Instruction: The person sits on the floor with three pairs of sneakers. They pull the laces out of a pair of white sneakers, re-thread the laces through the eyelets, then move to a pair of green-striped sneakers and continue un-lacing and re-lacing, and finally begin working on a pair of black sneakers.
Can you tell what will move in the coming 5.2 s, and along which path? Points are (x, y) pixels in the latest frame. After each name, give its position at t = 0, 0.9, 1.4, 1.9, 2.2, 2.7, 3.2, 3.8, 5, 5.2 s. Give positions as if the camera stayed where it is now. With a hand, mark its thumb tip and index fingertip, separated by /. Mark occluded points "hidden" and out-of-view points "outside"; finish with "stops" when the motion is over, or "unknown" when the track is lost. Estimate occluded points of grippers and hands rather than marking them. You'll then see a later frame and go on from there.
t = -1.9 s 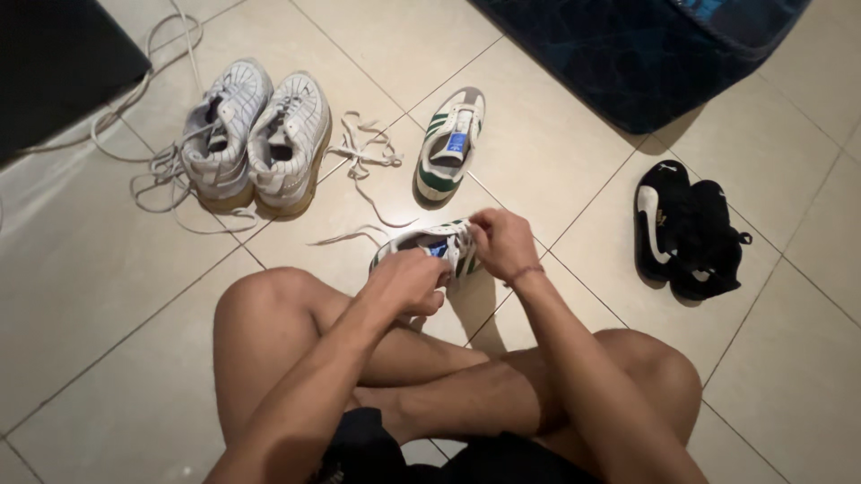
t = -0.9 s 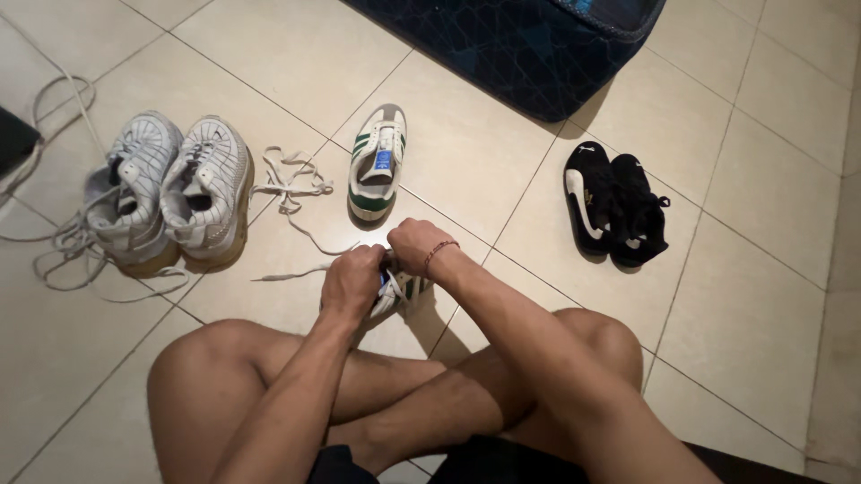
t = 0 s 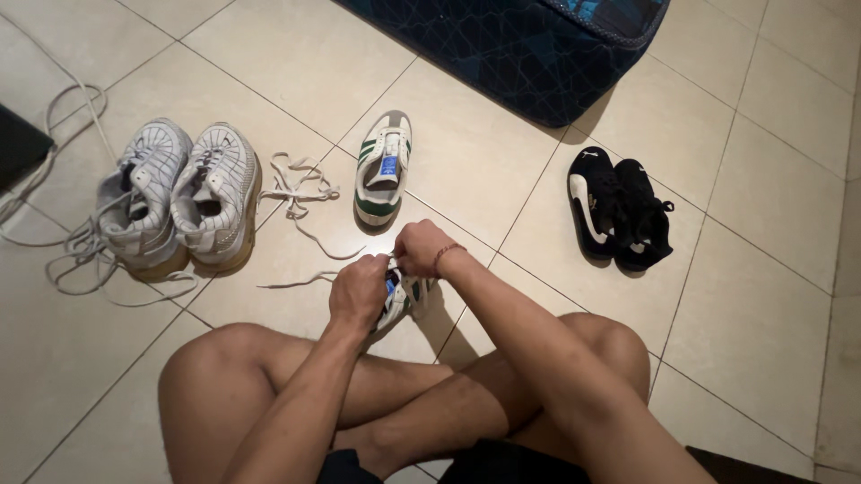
white sneaker with green stripes: (396, 289) (397, 280) (402, 281) (376, 282) (377, 283) (378, 286) (375, 288) (370, 291) (369, 280) (368, 281)
white shoelace: (401, 270) (423, 246) (409, 252) (407, 255) (407, 260) (406, 268) (405, 272) (392, 274) (400, 258) (398, 257)
left hand: (377, 268)/(382, 268) (370, 271)/(378, 271) (392, 272)/(388, 254) (398, 296)/(396, 285) (399, 293)/(392, 285) (395, 302)/(394, 285) (402, 300)/(393, 288) (401, 298)/(387, 291) (390, 289)/(396, 272) (395, 286)/(392, 273)
right hand: (403, 263)/(400, 260) (485, 170)/(481, 172) (409, 268)/(415, 269) (408, 268)/(404, 279) (405, 272)/(411, 287) (409, 270)/(415, 281) (423, 269)/(413, 277) (413, 273)/(391, 273) (406, 266)/(413, 267) (405, 265)/(411, 271)

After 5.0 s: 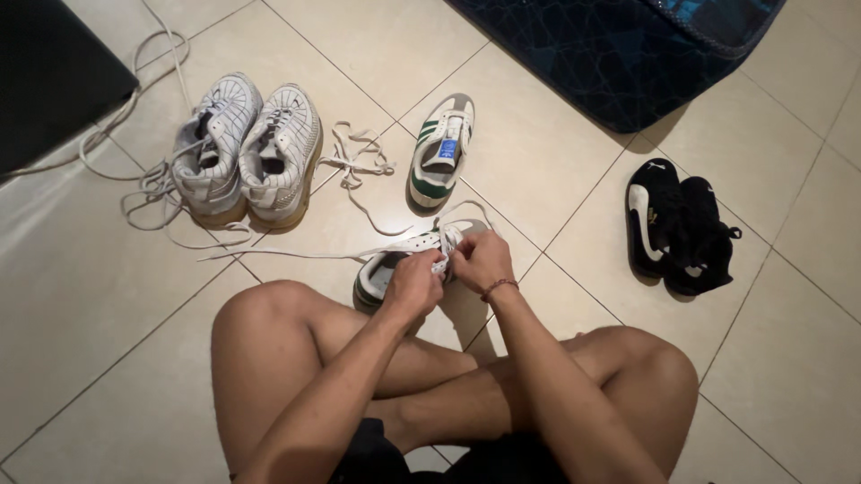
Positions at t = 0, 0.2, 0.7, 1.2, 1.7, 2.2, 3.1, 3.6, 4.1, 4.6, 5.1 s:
white sneaker with green stripes: (414, 262) (414, 263) (413, 265) (417, 262) (410, 260) (427, 254) (423, 272) (427, 273) (433, 274) (435, 269) (425, 279)
white shoelace: (447, 245) (445, 243) (445, 246) (455, 248) (443, 254) (433, 258) (454, 255) (442, 260) (449, 258) (455, 243) (442, 247)
left hand: (434, 274)/(441, 257) (440, 271)/(438, 258) (438, 267)/(435, 259) (436, 269)/(436, 258) (439, 257)/(432, 259) (429, 259)/(424, 260) (446, 276)/(438, 277) (428, 252)/(440, 247) (432, 244)/(437, 244) (428, 244)/(435, 240) (423, 243)/(431, 240)
right hand: (452, 253)/(458, 255) (450, 252)/(456, 259) (446, 250)/(451, 259) (457, 252)/(463, 258) (466, 253)/(442, 252) (403, 262)/(384, 239) (454, 244)/(458, 248) (453, 248)/(455, 247) (451, 241)/(454, 243) (465, 225)/(469, 217) (456, 221)/(462, 218)

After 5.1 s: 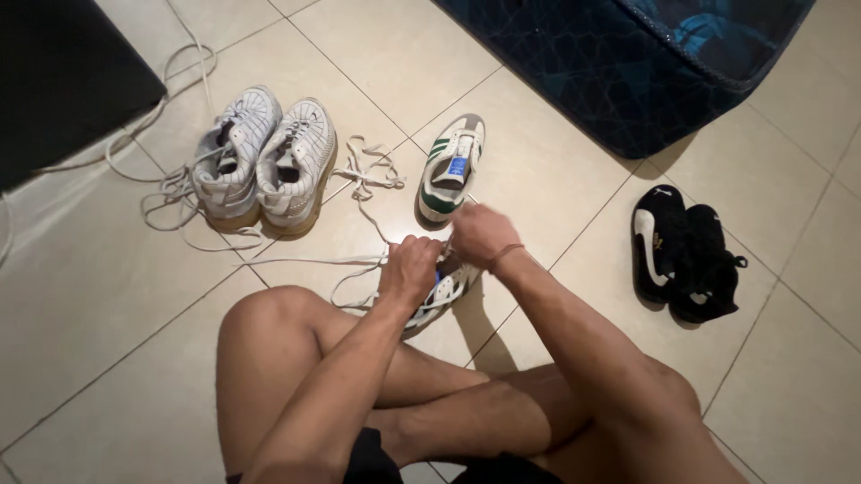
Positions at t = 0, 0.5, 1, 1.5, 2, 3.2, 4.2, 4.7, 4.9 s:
white sneaker with green stripes: (433, 288) (443, 292) (446, 286) (454, 275) (445, 283) (431, 298) (420, 281) (425, 289) (427, 292)
white shoelace: (451, 258) (456, 262) (462, 249) (478, 246) (461, 256) (431, 260) stops
left hand: (432, 253)/(440, 251) (433, 256)/(439, 258) (437, 259)/(443, 255) (444, 259)/(448, 255) (437, 257)/(441, 254) (426, 260)/(426, 248) (350, 235)/(325, 239) (419, 259)/(424, 245) (416, 256)/(423, 252)
right hand: (465, 233)/(471, 231) (454, 253)/(457, 251) (477, 234)/(463, 227) (528, 186)/(528, 183) (457, 234)/(455, 234) (311, 341)/(275, 301) (451, 250)/(451, 241) (434, 250)/(439, 249) (436, 250)/(442, 249)

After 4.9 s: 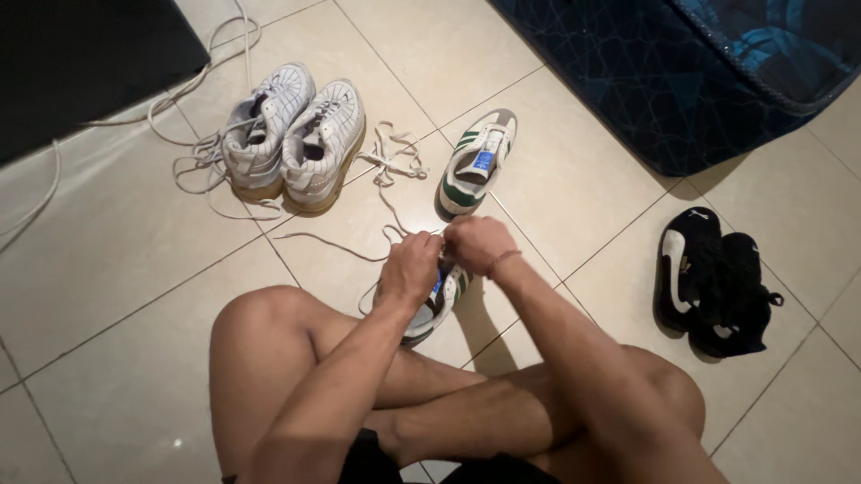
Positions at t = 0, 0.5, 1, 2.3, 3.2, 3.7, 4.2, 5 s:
white sneaker with green stripes: (436, 288) (434, 288) (428, 286) (431, 278) (417, 269) (407, 269) (407, 262) (401, 262)
white shoelace: (445, 251) (442, 251) (429, 244) (541, 217) (431, 247) (436, 243) (447, 252) (435, 257)
left hand: (429, 250)/(436, 248) (428, 254)/(434, 252) (418, 254)/(427, 249) (416, 256)/(423, 252) (432, 283)/(427, 272) (427, 274)/(429, 266) (437, 269)/(430, 260) (433, 265)/(426, 257)
right hand: (449, 247)/(456, 246) (449, 248)/(454, 246) (447, 239)/(442, 229) (648, 139)/(638, 151) (444, 258)/(452, 260) (441, 249)/(447, 259) (461, 251)/(464, 260) (485, 244)/(469, 251)

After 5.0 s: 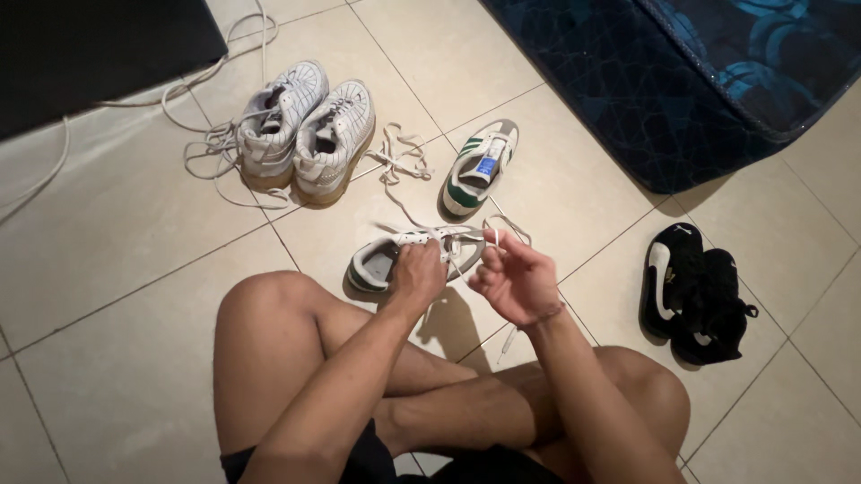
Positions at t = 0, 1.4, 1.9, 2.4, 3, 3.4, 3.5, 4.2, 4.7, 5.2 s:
white shoelace: (468, 242) (460, 236) (465, 231) (460, 225) (456, 231) (464, 230) (470, 225) (464, 227) (462, 225) (527, 220)
right hand: (504, 240)/(488, 245) (472, 256)/(469, 240) (491, 241)/(497, 241) (459, 236)/(460, 225) (453, 238)/(458, 240) (471, 228)/(481, 229) (488, 215)/(499, 216) (477, 245)/(470, 228) (480, 240)/(475, 236) (547, 215)/(539, 198)

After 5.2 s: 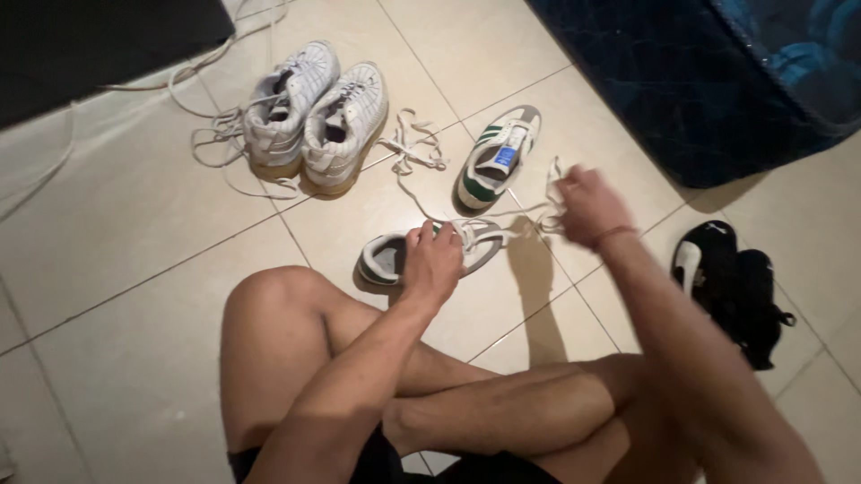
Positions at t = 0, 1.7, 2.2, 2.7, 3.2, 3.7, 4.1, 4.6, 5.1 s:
white sneaker with green stripes: (429, 251) (586, 222) (578, 224) (552, 175) (528, 169) (515, 166) (526, 160) (502, 175) (522, 183)
white sneaker with green stripes: (499, 157) (499, 157) (499, 157) (501, 153) (497, 136) (497, 136) (483, 140) (460, 159) (474, 169)
white shoelace: (545, 215) hidden (432, 154) (432, 154) (413, 151) (421, 178) (411, 188) stops
white shoelace: (413, 149) (413, 149) (413, 149) (413, 149) (424, 135) (416, 151) (432, 156) stops
black sneaker with white stripe: (702, 265) (702, 265) (702, 265) (702, 265) (702, 265) (702, 265) (702, 265) (675, 251) (579, 237)
black sneaker with white stripe: (755, 307) (755, 307) (755, 307) (755, 307) (755, 307) (755, 307) (759, 296) (724, 286) (640, 265)
left hand: (462, 265)/(456, 242) (563, 161)/(506, 82) (466, 193)/(444, 150) (500, 216)/(489, 194) (446, 162)/(450, 139) (413, 166)/(418, 152) (517, 219)/(507, 182) (489, 239)/(472, 212) (537, 278)/(530, 247)

